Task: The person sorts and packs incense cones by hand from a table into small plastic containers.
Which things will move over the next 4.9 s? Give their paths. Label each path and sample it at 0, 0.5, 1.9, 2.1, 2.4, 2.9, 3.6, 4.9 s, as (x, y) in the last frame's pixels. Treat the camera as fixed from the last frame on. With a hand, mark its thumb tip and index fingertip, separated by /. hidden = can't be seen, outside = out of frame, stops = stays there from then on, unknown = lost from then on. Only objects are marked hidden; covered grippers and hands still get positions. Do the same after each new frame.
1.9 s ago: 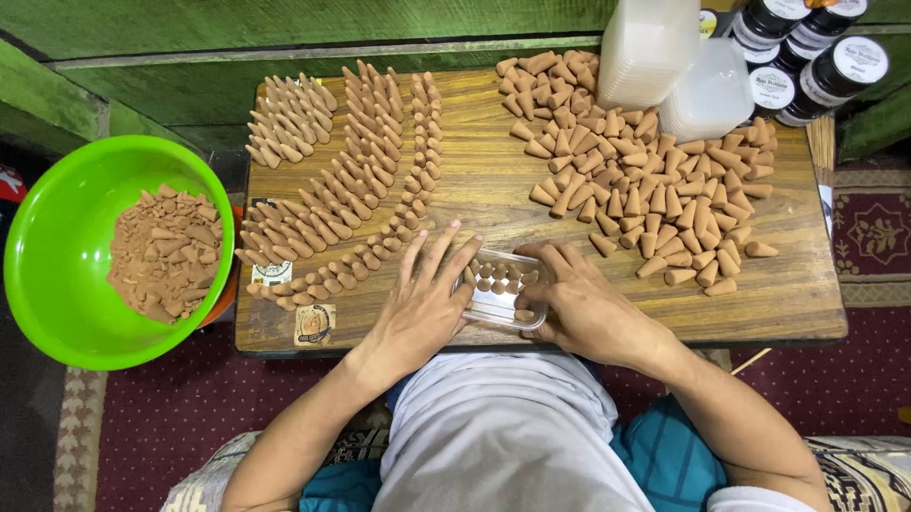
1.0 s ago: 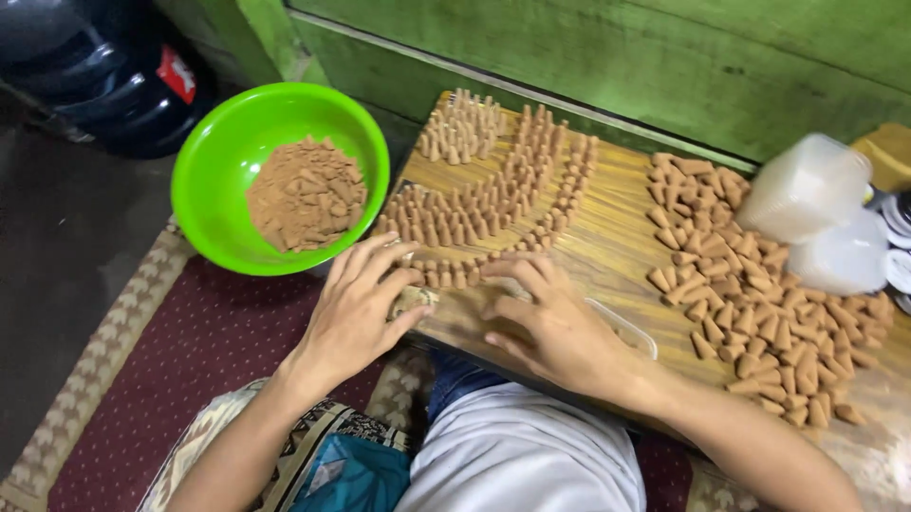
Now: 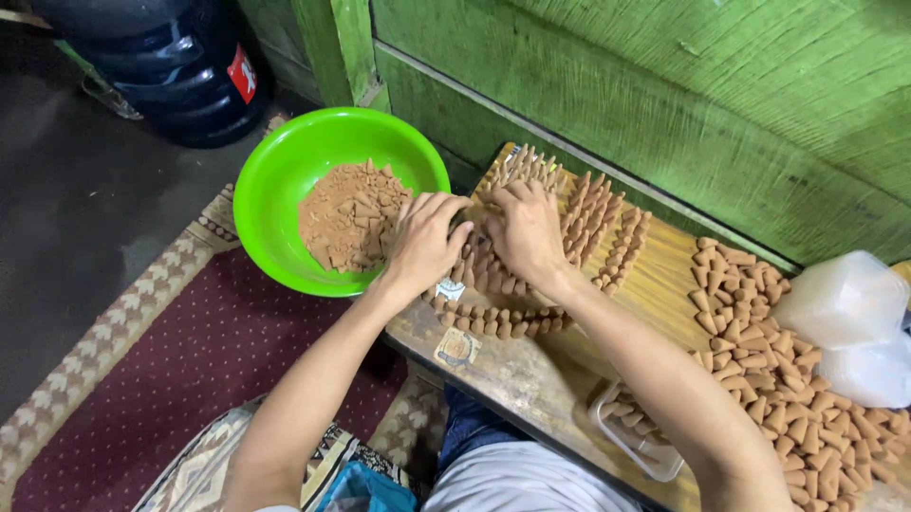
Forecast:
light tan incense cone: hidden (498, 202) (577, 238) (625, 315) (661, 396) (635, 413) hidden hidden
light tan incense cone: hidden (517, 205) (591, 240) (642, 321) (680, 404) (658, 428) hidden hidden
left hand: (469, 226)/(473, 207) (501, 212)/(504, 203) (574, 246)/(580, 240) (622, 324)/(629, 321) (658, 400)/(664, 396) (616, 451)/(644, 401) (619, 432)/(624, 404) (618, 438)/(632, 408)
right hand: (487, 224)/(487, 208) (523, 219)/(522, 203) (587, 248)/(590, 244) (639, 326)/(640, 323) (681, 407)/(679, 404) (661, 438)/(662, 445) (660, 436)/(661, 442) (671, 425)/(672, 428)

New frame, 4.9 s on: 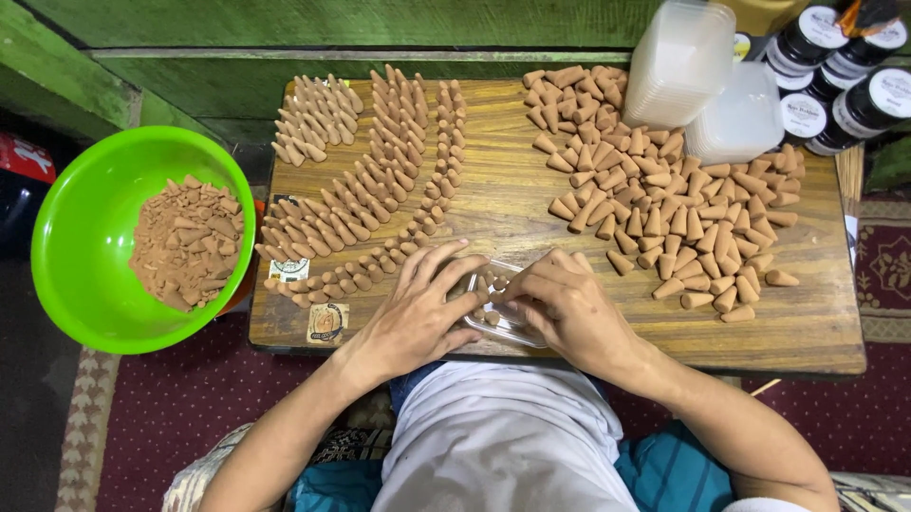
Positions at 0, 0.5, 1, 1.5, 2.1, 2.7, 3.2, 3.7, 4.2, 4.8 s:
light tan incense cone: hidden hidden hidden (336, 121) (344, 135) (501, 295) (511, 328) (510, 328) (502, 323) (492, 318)
light tan incense cone: hidden hidden hidden (358, 119) (365, 136) (516, 295) (525, 325) (523, 324) (516, 324) (507, 323)
left hand: (480, 337)/(479, 303) (367, 211)/(363, 188) (332, 129)/(330, 123) (339, 129)/(337, 130) (341, 140)/(353, 137) (505, 290)/(510, 283) (521, 362)/(521, 327) (518, 352)/(518, 322) (516, 348)/(516, 324) (505, 335)/(498, 306)
right hand: (510, 303)/(513, 305) (416, 218)/(413, 212) (364, 129)/(360, 122) (364, 132)/(365, 127) (366, 151)/(371, 148) (519, 292)/(515, 287) (523, 327)/(528, 323) stops

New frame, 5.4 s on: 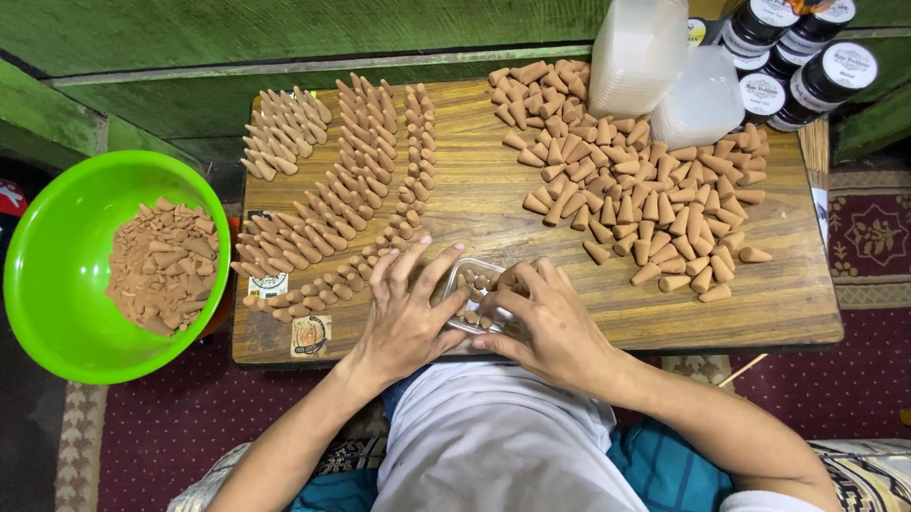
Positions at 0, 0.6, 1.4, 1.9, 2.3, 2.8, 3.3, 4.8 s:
light tan incense cone: hidden hidden hidden hidden hidden hidden (273, 149) (446, 264)
light tan incense cone: hidden hidden hidden hidden hidden hidden (288, 142) (463, 261)
left hand: (475, 327)/(463, 294) (466, 323)/(452, 304) (464, 323)/(452, 306) (465, 323)/(450, 301) (447, 347)/(420, 251) (263, 176)/(258, 170) (279, 166)/(275, 162) (447, 263)/(451, 259)
right hand: (480, 346)/(489, 313) (472, 354)/(480, 316) (458, 358)/(468, 315) (458, 361)/(467, 316) (435, 309)/(446, 285) (301, 185)/(298, 174) (298, 159)/(295, 151) (465, 271)/(465, 268)

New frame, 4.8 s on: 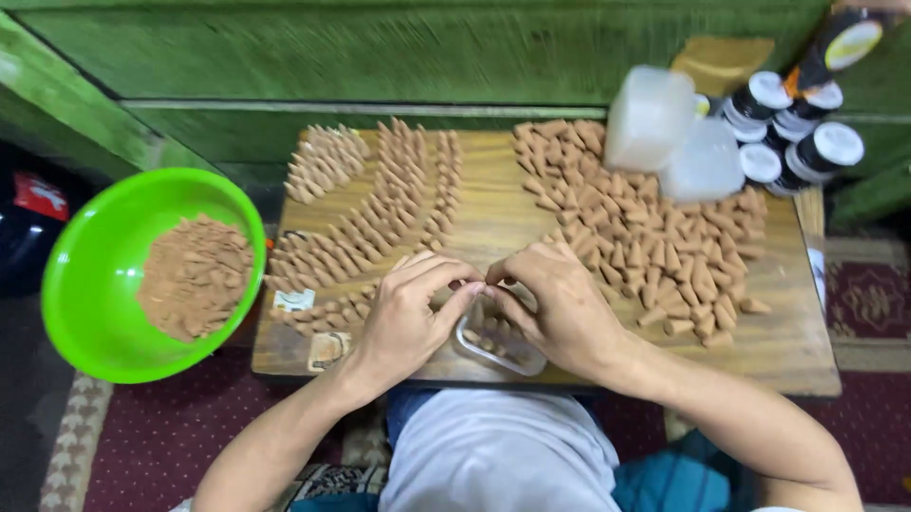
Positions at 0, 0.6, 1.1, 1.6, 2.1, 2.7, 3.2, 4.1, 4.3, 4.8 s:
light tan incense cone: (477, 284) (513, 343) hidden hidden hidden hidden hidden (500, 345) (500, 345) hidden
light tan incense cone: (490, 284) (525, 341) hidden hidden hidden hidden hidden (511, 350) (511, 350) hidden
left hand: (478, 283)/(482, 281) (518, 354)/(522, 337) (509, 374)/(501, 341) (503, 364)/(499, 343) (499, 360)/(497, 342) (498, 355)/(497, 341) (497, 358)/(495, 334) (482, 342)/(472, 325) (482, 352)/(477, 315) (478, 351)/(477, 306)
right hand: (491, 293)/(492, 290) (527, 342)/(526, 334) (524, 345)/(523, 345) (519, 347)/(523, 356) (515, 349)/(518, 355) (519, 354)/(520, 362) (524, 351)/(529, 353) (538, 339)/(538, 335) (540, 324)/(547, 324) (526, 333)/(535, 325)

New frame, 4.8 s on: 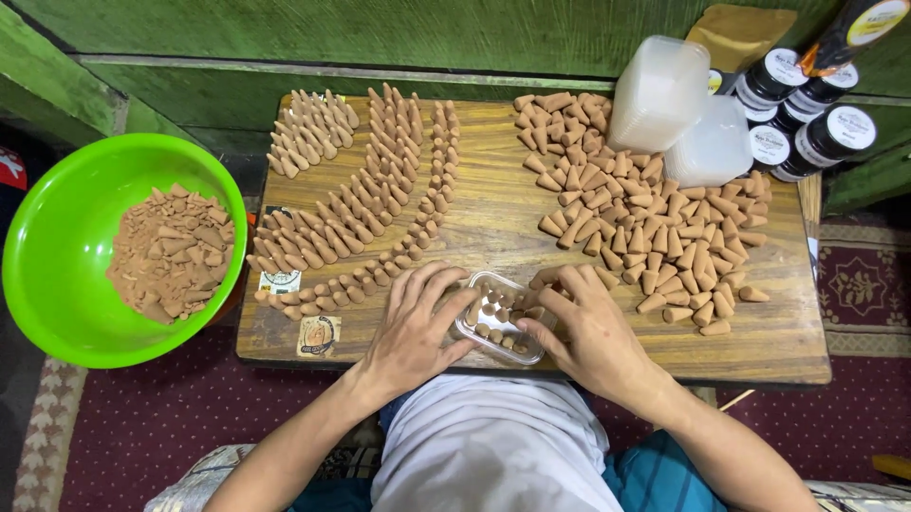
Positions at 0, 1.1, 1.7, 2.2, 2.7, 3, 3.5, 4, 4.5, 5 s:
left hand: (474, 340)/(475, 295) (474, 338)/(465, 322) (481, 340)/(470, 319) (484, 343)/(469, 322) (479, 338)/(469, 320) (476, 336)/(471, 317) (478, 341)/(469, 316) (486, 351)/(470, 315) (471, 353)/(456, 288) (278, 340)/(263, 325)
right hand: (526, 323)/(535, 315) (496, 320)/(494, 314) (514, 310)/(512, 303) (520, 306)/(521, 297) (518, 307)/(521, 297) (518, 307)/(521, 297) (515, 306)/(516, 296) (514, 307)/(518, 299) (481, 310)/(491, 304) (320, 319)/(318, 311)

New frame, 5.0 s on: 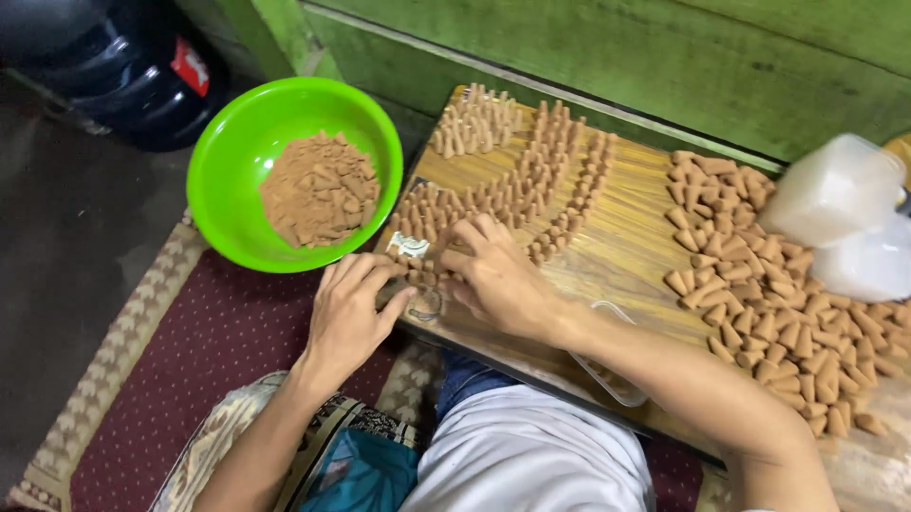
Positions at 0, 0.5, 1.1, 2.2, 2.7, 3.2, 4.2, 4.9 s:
small brown incense cone: (399, 258) (397, 265) (410, 270) (625, 328) (603, 337) hidden hidden hidden
left hand: (410, 294)/(403, 276) (400, 284)/(396, 274) (406, 284)/(407, 275) (617, 383)/(619, 312) (610, 394)/(610, 317) (610, 393)/(608, 319) (609, 383)/(597, 326) (591, 366)/(589, 325)
right hand: (451, 289)/(455, 282) (420, 279)/(417, 278) (416, 280)/(417, 278) (631, 333)/(627, 321) (612, 341)/(609, 332) (604, 345)/(609, 334) (604, 352)/(610, 343) (605, 350)/(610, 347)

